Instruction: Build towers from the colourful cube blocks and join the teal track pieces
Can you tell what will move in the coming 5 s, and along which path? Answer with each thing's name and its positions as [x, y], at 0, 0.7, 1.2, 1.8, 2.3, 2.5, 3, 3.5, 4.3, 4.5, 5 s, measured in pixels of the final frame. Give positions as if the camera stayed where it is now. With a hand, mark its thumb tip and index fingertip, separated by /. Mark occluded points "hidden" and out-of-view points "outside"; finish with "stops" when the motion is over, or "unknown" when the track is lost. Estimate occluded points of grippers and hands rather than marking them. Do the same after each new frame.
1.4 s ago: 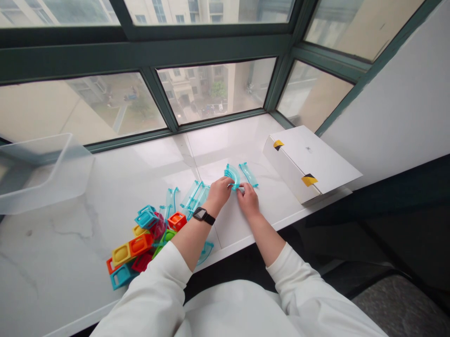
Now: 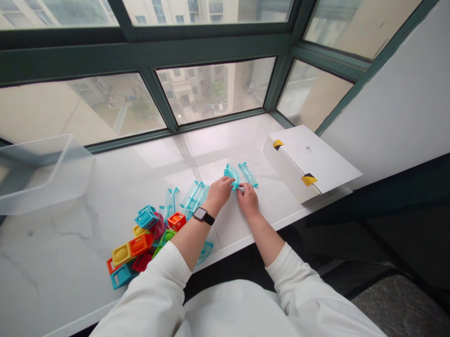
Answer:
straight teal track piece: [196, 196] [196, 196] [196, 196] [196, 196] [193, 195] [193, 196] [196, 201] [196, 210] [193, 231] [193, 231] [192, 237]
left hand: [231, 186]/[235, 181] [191, 227]/[195, 224] [176, 265]/[182, 260] [177, 266]/[183, 262] [178, 265]/[184, 260] [179, 265]/[185, 259] [179, 264]/[185, 259] [175, 247]/[180, 236] [163, 242]/[162, 236] [167, 242]/[154, 227] [179, 249]/[172, 231]
right hand: [239, 189]/[237, 187] [243, 195]/[244, 193] [208, 208]/[212, 205] [200, 201]/[204, 202] [198, 198]/[201, 201] [196, 197]/[200, 200] [200, 199]/[205, 200] [202, 206]/[204, 208] [199, 225]/[199, 224] [199, 225]/[203, 225] [193, 233]/[193, 227]

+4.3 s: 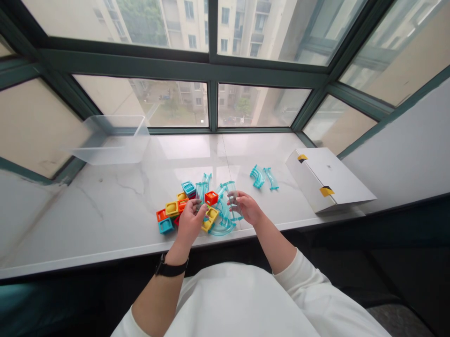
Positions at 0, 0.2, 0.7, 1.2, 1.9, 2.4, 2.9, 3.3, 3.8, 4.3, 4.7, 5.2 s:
straight teal track piece: [231, 201] [231, 202] [228, 207] [216, 204] [213, 201] [235, 190] [244, 177] [240, 176] stops
left hand: [207, 204]/[202, 202] [207, 207]/[197, 195] [211, 217]/[208, 202] [213, 206]/[206, 194] [203, 196]/[198, 194] [237, 210]/[227, 188] [237, 195]/[241, 191] [239, 190]/[240, 188] [238, 190]/[238, 189] [240, 191]/[239, 191] [242, 190]/[241, 189] [206, 202]/[206, 200]
right hand: [235, 199]/[234, 199] [235, 199]/[236, 201] [228, 205]/[226, 202] [225, 213]/[215, 206] [230, 211]/[228, 205] [240, 200]/[237, 204] [245, 189]/[239, 194] [244, 186]/[240, 188] [243, 189]/[242, 189] [243, 191]/[243, 189] [243, 190]/[243, 189] [242, 196]/[240, 193]

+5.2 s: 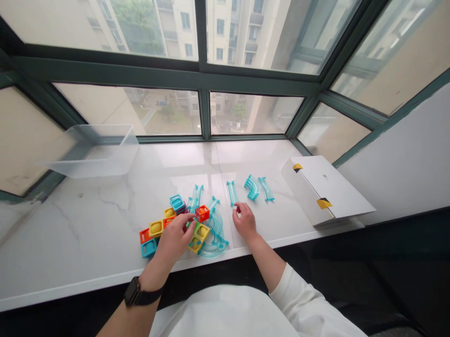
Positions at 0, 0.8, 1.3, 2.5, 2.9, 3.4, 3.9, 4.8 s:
straight teal track piece: [215, 227] [204, 234] [197, 215] [213, 209] [217, 205] [222, 215] [224, 213] [234, 188]
left hand: [195, 221]/[196, 218] [192, 233]/[190, 225] [195, 229]/[197, 228] [210, 233]/[214, 224] [214, 227]/[214, 211] [214, 230]/[216, 219] [216, 227]/[216, 218] [234, 206]/[234, 193]
right hand: [236, 210]/[233, 207] [201, 236]/[196, 235] [206, 233]/[200, 222] [215, 222]/[214, 218] [219, 219]/[217, 215] [225, 202]/[223, 212] [222, 213]/[219, 211] [240, 205]/[238, 204]

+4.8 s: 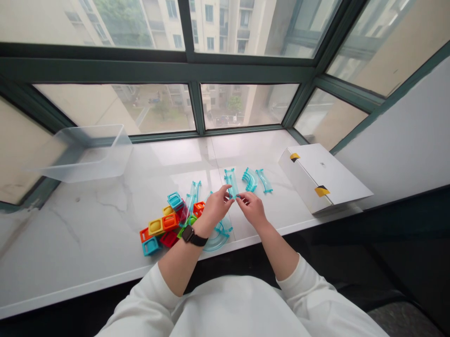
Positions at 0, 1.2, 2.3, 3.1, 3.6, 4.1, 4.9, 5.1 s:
left hand: [232, 200]/[232, 186] [229, 196]/[232, 194] [230, 196]/[233, 193] [229, 196]/[233, 194] [225, 199]/[226, 192] [183, 227]/[183, 219] [202, 243]/[203, 232] [206, 235]/[208, 227]
right hand: [238, 198]/[236, 198] [237, 195]/[235, 193] [237, 195]/[235, 193] [237, 197]/[236, 194] [239, 199]/[238, 192] [234, 214]/[233, 218] [230, 221]/[229, 225] [231, 219]/[230, 224]

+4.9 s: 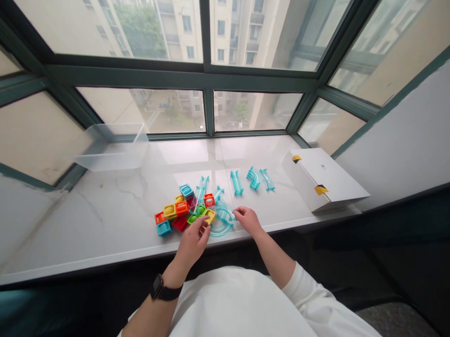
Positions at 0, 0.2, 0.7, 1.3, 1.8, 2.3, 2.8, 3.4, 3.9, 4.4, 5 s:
curved teal track piece: [225, 213] [225, 209] [226, 211] [222, 198] [215, 189] [214, 188] [212, 195] [218, 196] [232, 191] [255, 177] [259, 170]
left hand: [210, 226]/[210, 218] [214, 220]/[215, 214] [215, 214]/[217, 201] [224, 210]/[222, 203] [220, 205]/[217, 207] [220, 200]/[212, 197] [209, 191]/[205, 198] [210, 193]/[213, 200] [234, 206]/[228, 189] [250, 186]/[255, 181] [254, 180]/[259, 176]
right hand: [235, 212]/[233, 216] [235, 210]/[234, 214] [235, 210]/[235, 214] [230, 207]/[231, 202] [220, 211]/[221, 201] [220, 211]/[220, 201] [221, 215]/[220, 206] [230, 203]/[228, 201] [239, 197]/[241, 194] [256, 188]/[259, 178] [262, 182]/[259, 180]

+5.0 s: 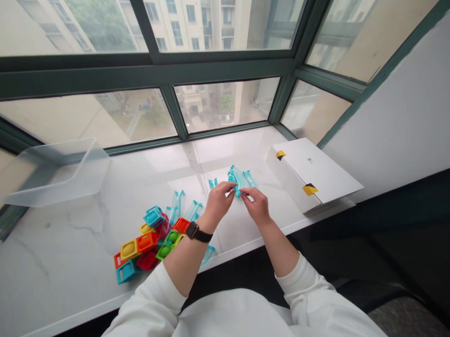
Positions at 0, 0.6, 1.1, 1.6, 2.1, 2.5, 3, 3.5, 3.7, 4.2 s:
left hand: [233, 191]/[238, 186] [233, 189]/[238, 183] [232, 189]/[238, 182] [232, 188]/[237, 182] [232, 188]/[237, 182] [232, 189]/[237, 181] [218, 198]/[219, 186] [165, 240]/[166, 234] [165, 247]/[167, 241] [164, 255]/[167, 245]
right hand: [242, 193]/[239, 191] [241, 189]/[238, 187] [242, 188]/[238, 187] [241, 189]/[238, 186] [242, 190]/[239, 185] [242, 190]/[239, 185] [244, 192]/[247, 181] [223, 219]/[218, 214] [203, 235]/[196, 232] [175, 250]/[167, 245]

